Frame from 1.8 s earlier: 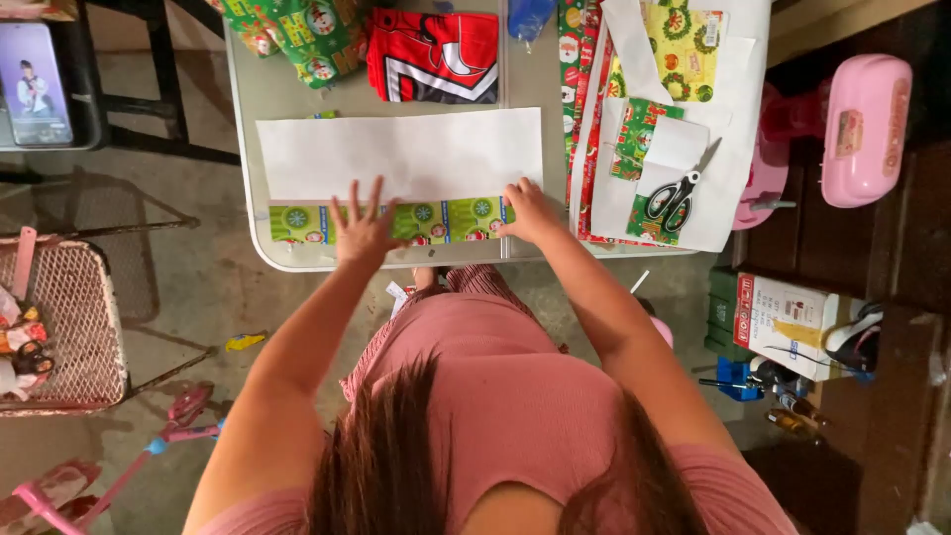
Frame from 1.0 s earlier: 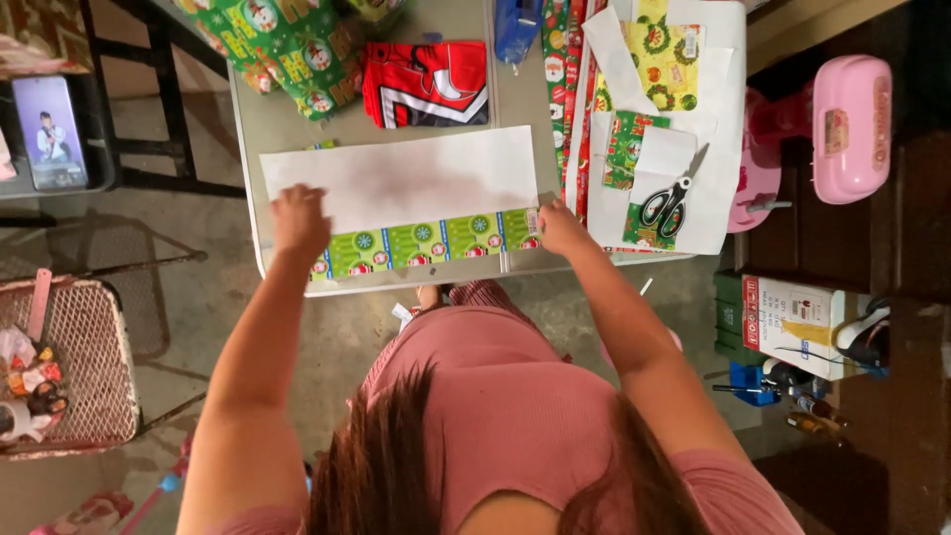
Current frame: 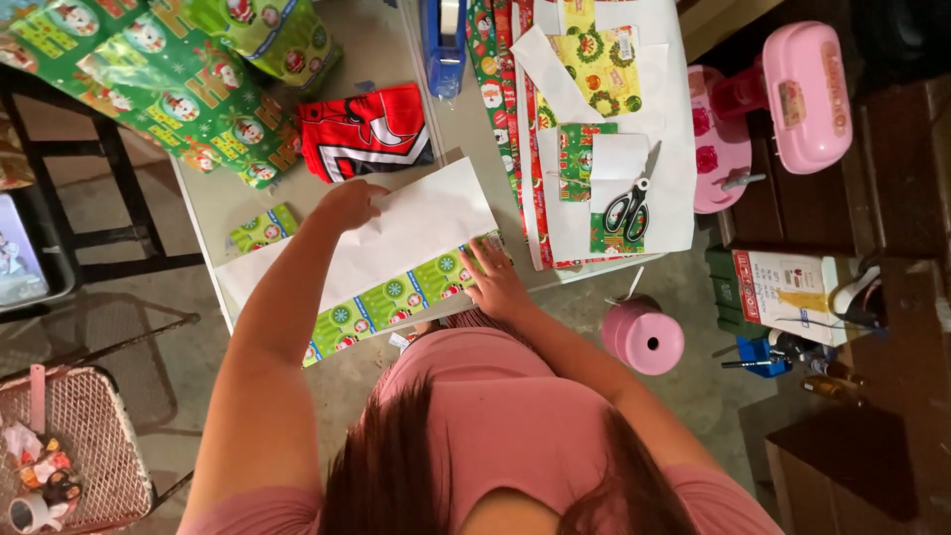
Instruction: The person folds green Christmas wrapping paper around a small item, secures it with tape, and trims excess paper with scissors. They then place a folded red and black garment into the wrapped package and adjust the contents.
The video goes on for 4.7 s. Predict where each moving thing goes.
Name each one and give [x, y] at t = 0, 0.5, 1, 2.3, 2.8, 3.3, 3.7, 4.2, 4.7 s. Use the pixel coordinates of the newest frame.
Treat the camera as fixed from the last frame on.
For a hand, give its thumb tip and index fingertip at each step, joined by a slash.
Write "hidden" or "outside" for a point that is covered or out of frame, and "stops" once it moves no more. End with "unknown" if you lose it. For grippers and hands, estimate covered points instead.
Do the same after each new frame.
light green Santa wrapping paper sheet: [364, 260] [358, 268] [371, 290] [372, 286] [372, 283] [367, 284] [351, 289] [352, 291] [336, 294]
left hand: [383, 210]/[390, 192] [375, 221]/[381, 199] [418, 269]/[442, 252] [413, 256]/[432, 236] [409, 257]/[432, 235] [439, 247]/[439, 245] [456, 246]/[459, 219] [460, 265]/[451, 217] [389, 294]/[321, 259]
right hand: [465, 289]/[457, 253] [463, 285]/[456, 250] [460, 287]/[469, 249] [464, 284]/[470, 236] [464, 282]/[469, 234] [463, 282]/[467, 233] [458, 248]/[464, 241] [457, 247]/[456, 206] [451, 246]/[464, 197]

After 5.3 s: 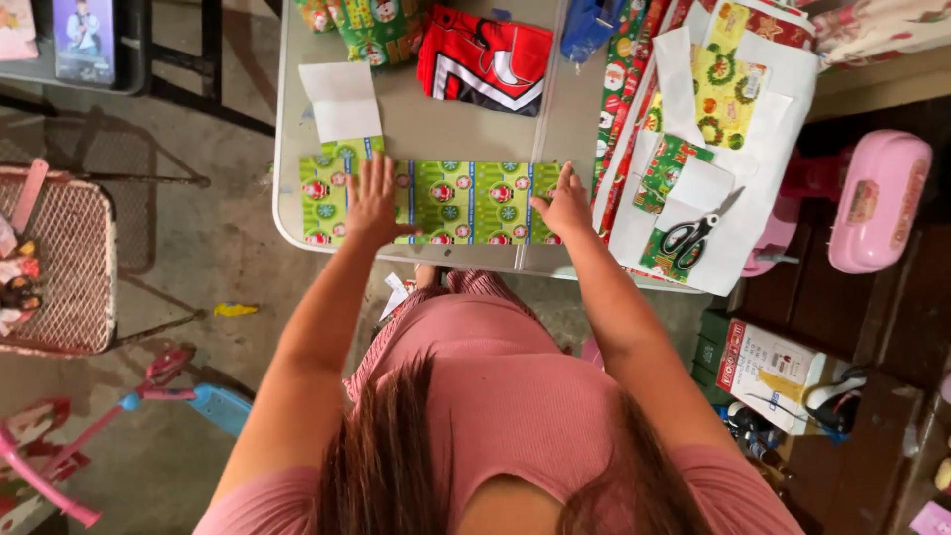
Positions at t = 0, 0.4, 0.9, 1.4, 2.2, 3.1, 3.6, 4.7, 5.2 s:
left hand: [421, 236]/[390, 157] [385, 228]/[331, 150] [494, 201]/[495, 156] [589, 53]/[563, 63] [441, 141]/[430, 146] [425, 192]/[419, 193] [451, 195]/[443, 198] [464, 214]/[455, 215] [465, 213]/[452, 214]
right hand: [529, 200]/[570, 164] [530, 191]/[574, 159] [588, 11]/[591, 24] [532, 165]/[535, 168] [514, 195]/[515, 203] [502, 213]/[519, 217] [531, 208]/[541, 214] [545, 219]/[561, 220] [542, 220]/[559, 223]

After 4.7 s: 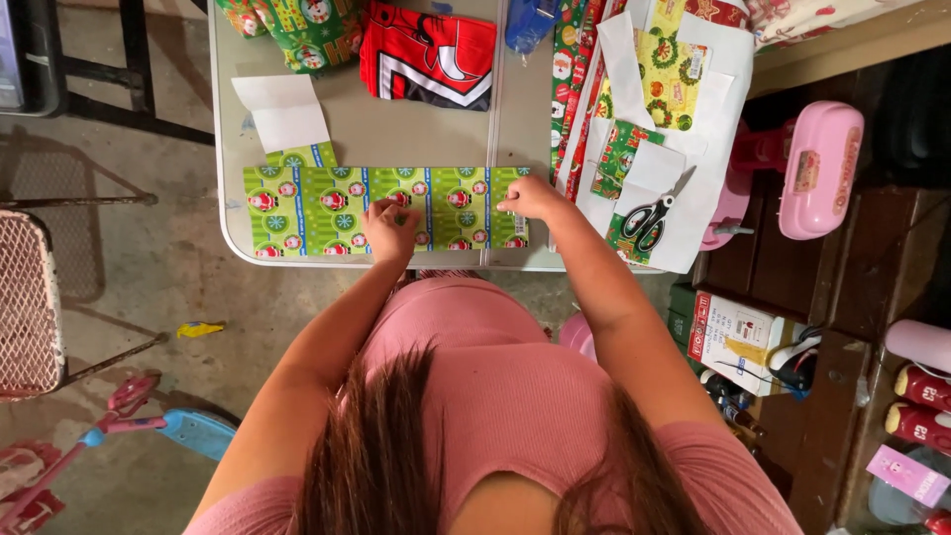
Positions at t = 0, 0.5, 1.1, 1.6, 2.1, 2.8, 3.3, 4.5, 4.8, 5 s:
left hand: [416, 212]/[408, 214] [419, 211]/[405, 213] [415, 210]/[403, 212] [414, 208]/[404, 211] [417, 208]/[406, 212] [402, 212]/[391, 211] [431, 257]/[401, 198] [546, 26]/[528, 38] [492, 37]/[487, 43] [461, 67]/[451, 66]
right hand: [499, 211]/[515, 210] [496, 212]/[512, 214] [510, 212]/[513, 220] [478, 212]/[494, 201] [465, 211]/[483, 201] [426, 204]/[475, 187] [430, 206]/[473, 180] [516, 107]/[516, 114] [496, 115]/[495, 127] [478, 147]/[483, 153]

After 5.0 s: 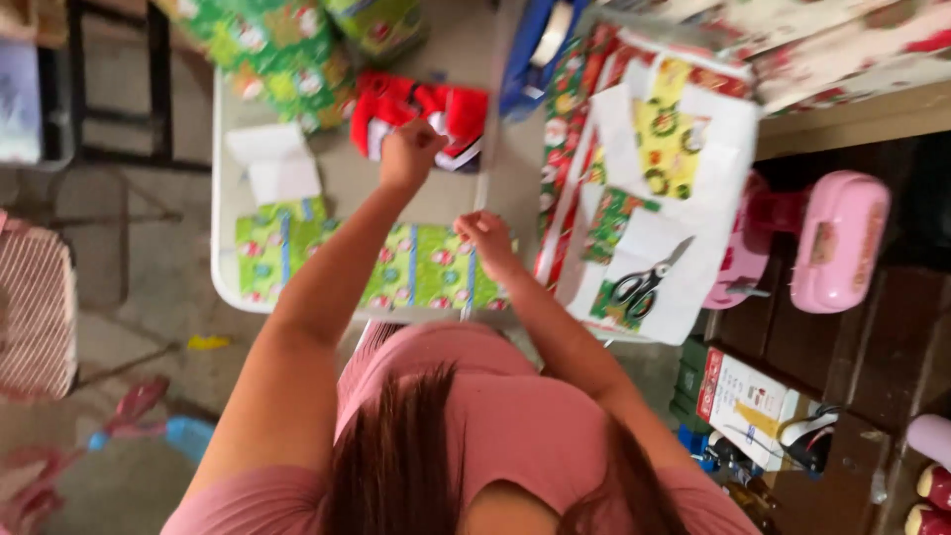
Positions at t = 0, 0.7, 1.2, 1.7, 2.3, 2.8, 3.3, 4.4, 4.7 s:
light green Santa wrapping paper sheet: [379, 266] [379, 266] [372, 272] [376, 276] [375, 280] [380, 295] [380, 255] [348, 237] [348, 218]
left hand: [445, 140]/[435, 138] [300, 257]/[295, 258] [296, 269]/[289, 272] [300, 269]/[279, 256] [324, 323]/[291, 262] [384, 341]/[378, 295] [466, 350]/[480, 319] [429, 334]/[418, 314] [208, 204]/[190, 190]
right hand: [456, 219]/[461, 225] [372, 270]/[370, 253] [367, 270]/[375, 260] [374, 272]/[373, 262] [443, 288]/[467, 258] [502, 261]/[509, 251] [507, 284]/[512, 286] [475, 288]/[473, 283] [472, 276]/[467, 266]

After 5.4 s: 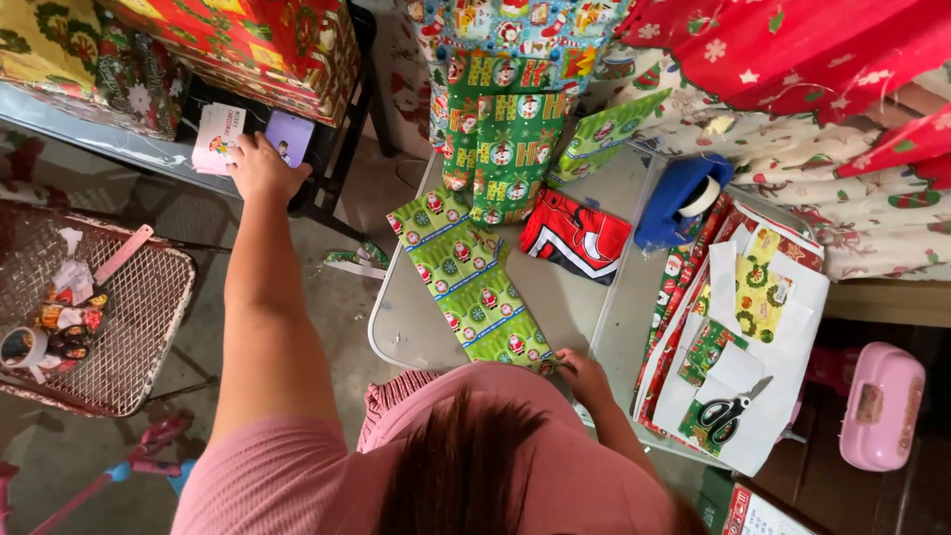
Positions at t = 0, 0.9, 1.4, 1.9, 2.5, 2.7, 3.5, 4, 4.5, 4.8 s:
light green Santa wrapping paper sheet: [470, 282] [462, 287] [462, 287] [467, 296] stops
left hand: [307, 171]/[256, 134] [400, 263]/[373, 218] [515, 402]/[520, 385] [510, 397]/[494, 386] [514, 398]/[497, 396] [512, 395]/[491, 402] [522, 397]/[540, 381] [534, 382]/[531, 372] [512, 406]/[513, 378] [505, 417]/[502, 385]

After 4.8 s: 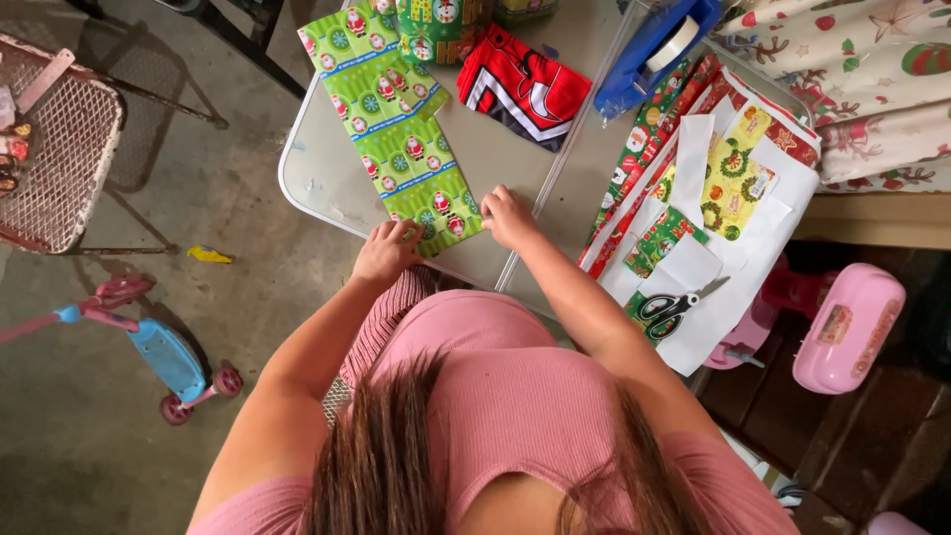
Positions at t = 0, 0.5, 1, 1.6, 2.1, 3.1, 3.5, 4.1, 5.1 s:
left hand: [425, 261]/[424, 227] [444, 251]/[441, 214] [452, 240]/[471, 218] [471, 231]/[466, 237] [485, 265]/[485, 221] [485, 248]/[488, 235] [497, 267]/[489, 231] [486, 273]/[489, 242] [473, 272]/[480, 243]
right hand: [482, 226]/[487, 213] [488, 221]/[491, 204] [501, 221]/[498, 207] [497, 225]/[491, 217] [503, 213]/[494, 207] [501, 216]/[496, 210] [501, 217]/[498, 214] [496, 222]/[497, 217] [483, 227]/[492, 219]

